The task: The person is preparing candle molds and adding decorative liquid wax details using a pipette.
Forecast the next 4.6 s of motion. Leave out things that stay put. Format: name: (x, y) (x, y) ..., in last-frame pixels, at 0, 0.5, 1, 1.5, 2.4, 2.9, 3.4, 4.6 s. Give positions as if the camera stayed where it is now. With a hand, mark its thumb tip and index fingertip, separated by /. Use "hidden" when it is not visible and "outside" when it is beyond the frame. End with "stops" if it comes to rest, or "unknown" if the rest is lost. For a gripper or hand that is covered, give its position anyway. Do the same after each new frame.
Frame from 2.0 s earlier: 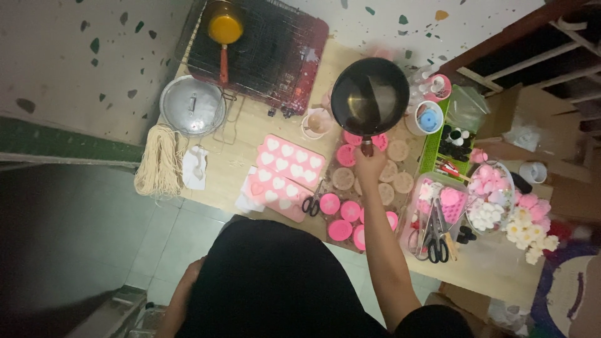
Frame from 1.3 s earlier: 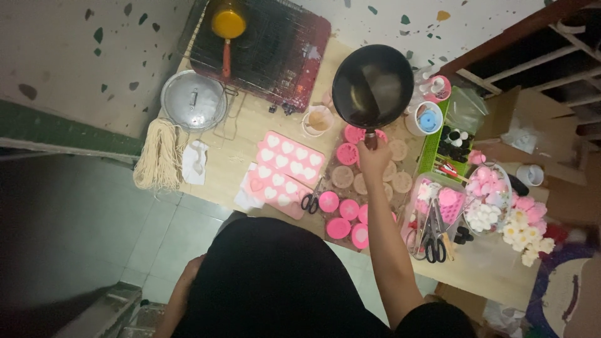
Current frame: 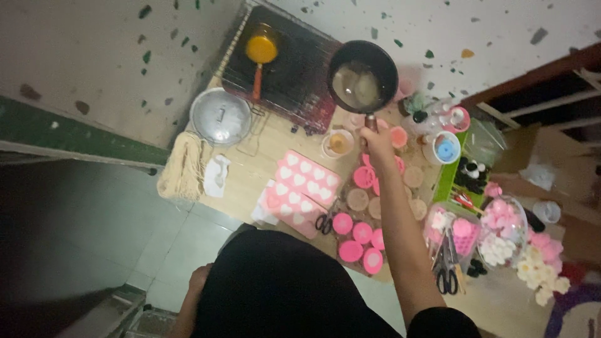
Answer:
large black saucepan: (362, 78) (315, 26) (303, 34) stops
metal spoon: (333, 146) (333, 146) (333, 146) (333, 146) (337, 148) (339, 149) (342, 136) (336, 143)
left hand: (219, 265)/(219, 259) (211, 261)/(212, 255) (206, 258)/(203, 259) (209, 252)/(203, 256) (215, 262)/(208, 264) (301, 180)/(300, 156) (330, 162)/(326, 141) (324, 161)/(324, 129)
right hand: (361, 131)/(365, 126) (315, 82)/(320, 87) (344, 90)/(341, 97) (346, 182)/(348, 179) (341, 141)/(342, 140) (351, 138)/(352, 137) (349, 136)/(351, 133) (339, 152)/(337, 146)

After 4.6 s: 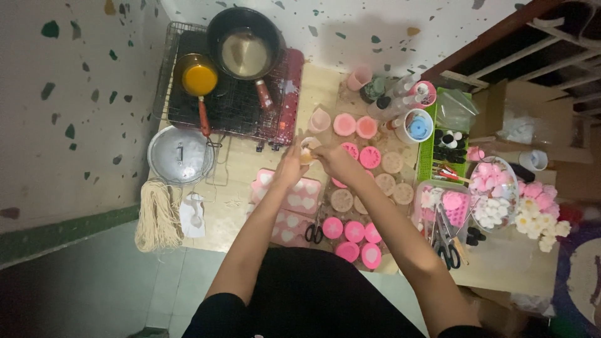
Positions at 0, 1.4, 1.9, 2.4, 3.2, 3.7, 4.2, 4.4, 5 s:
small translucent pink beaker: (319, 120) (319, 120) (319, 120) (319, 120) (319, 120) (319, 120) (319, 119) (326, 121) (359, 143)
right hand: (317, 157)/(313, 152) (311, 147)/(312, 145) (311, 148)/(312, 146) (314, 149)/(315, 147) (296, 157)/(306, 142) (298, 160)/(309, 147) (319, 133)/(319, 108) (325, 130)/(326, 110) (358, 152)/(371, 140)

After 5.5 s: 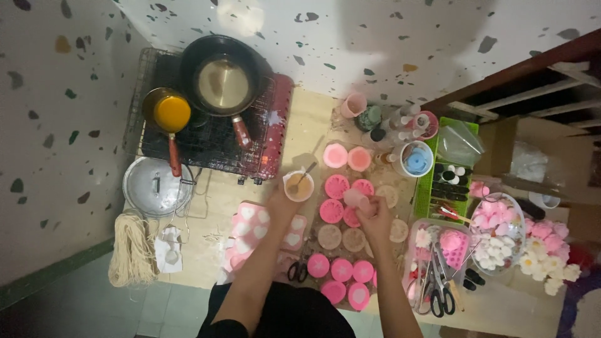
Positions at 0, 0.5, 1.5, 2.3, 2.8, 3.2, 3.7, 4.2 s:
small saucepan with orange handle: (168, 110) (168, 110) (168, 110) (188, 136) (258, 196) (302, 210) (345, 193) (353, 184)
clear plastic mixing cup: (298, 186) (307, 150) (316, 143) stops
small translucent pink beaker: (357, 200) (339, 213) (320, 186) stops
left hand: (306, 192)/(286, 175) (316, 158)/(292, 140) (213, 175)/(196, 176) (197, 189)/(194, 190) (260, 268)/(254, 259) (256, 301)/(248, 284) (227, 314)/(217, 306) (218, 319)/(211, 318)
right hand: (357, 209)/(369, 199) (339, 222)/(351, 210) (312, 201)/(332, 173) (251, 219)/(247, 210) (260, 241)/(250, 237) (298, 252)/(290, 252) (348, 228)/(344, 236) (356, 215)/(350, 216)

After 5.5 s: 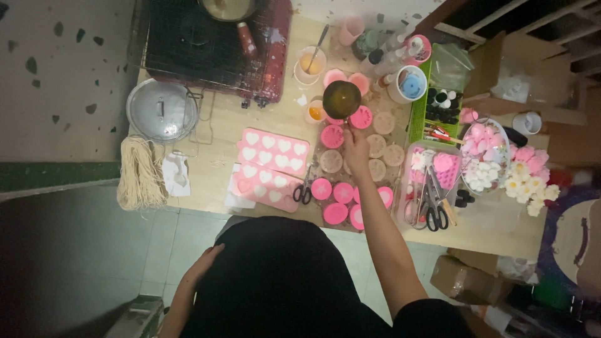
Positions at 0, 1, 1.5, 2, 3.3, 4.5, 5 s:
small saucepan with orange handle: (342, 100) (311, 34) (368, 47) (416, 86) (336, 14) outside outside
left hand: (224, 243)/(219, 249) (215, 234)/(218, 241) (220, 225)/(221, 233) (262, 185)/(256, 188) (312, 116)/(309, 99) (310, 123)/(307, 103) (251, 30)/(232, 42)
right hand: (346, 130)/(346, 125) (340, 87)/(338, 86) (394, 99)/(389, 93) (430, 126)/(427, 126) (360, 43)/(360, 41) (388, 42)/(383, 43) (371, 24)/(369, 23)

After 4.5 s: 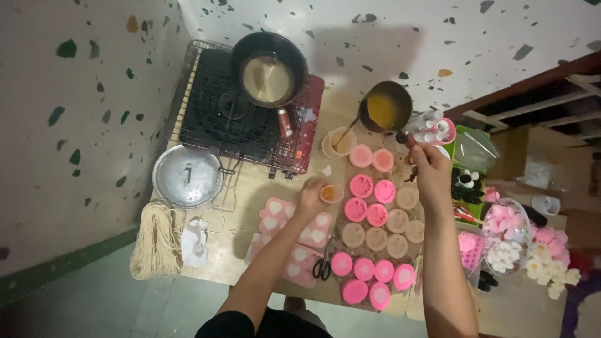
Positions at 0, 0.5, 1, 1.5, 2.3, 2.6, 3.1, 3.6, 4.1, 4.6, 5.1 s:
large black saucepan: (269, 69) (269, 69) (263, 75) (232, 94) (235, 102) stops
small saucepan with orange handle: (386, 108) (371, 91) (323, 77) (292, 73) (287, 82) (287, 82) (287, 82) (287, 82) (287, 82) (287, 82) hidden
small translucent pink beaker: (331, 193) (326, 190) (326, 190) (326, 190) (326, 190) (330, 192) (351, 233) (398, 256) (390, 246) (407, 279) (414, 278)
left hand: (329, 202)/(328, 183) (285, 126)/(265, 132) (273, 127)/(267, 131) (235, 147)/(227, 149) (227, 167)/(214, 163) (217, 203)/(213, 201) (346, 210)/(363, 221) (423, 240)/(437, 263) (414, 248)/(429, 263) (430, 268)/(443, 281) (426, 268)/(443, 282)
right hand: (415, 149)/(409, 147) (400, 134)/(398, 130) (351, 119)/(351, 117) (311, 108)/(311, 108) (330, 201)/(344, 180) (323, 199)/(336, 184) (356, 274)/(380, 242) outside outside (433, 284)/(434, 289) outside

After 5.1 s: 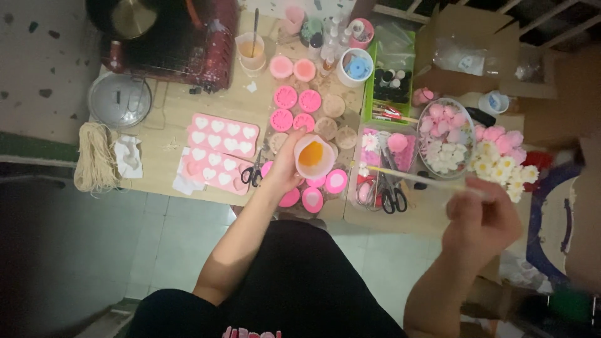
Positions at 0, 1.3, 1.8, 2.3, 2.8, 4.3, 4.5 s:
small translucent pink beaker: (314, 157) (308, 150) stops
clear plastic pipette: (427, 181) (332, 160) (327, 165) (321, 169) stops
left hand: (301, 129)/(319, 141) (280, 120)/(301, 132) stops
right hand: (465, 191)/(463, 186) (346, 167)/(353, 161) (343, 171)/(350, 171) (334, 175)/(338, 168) (333, 175)/(339, 165) (335, 173)/(337, 171) (334, 174)/(337, 172)

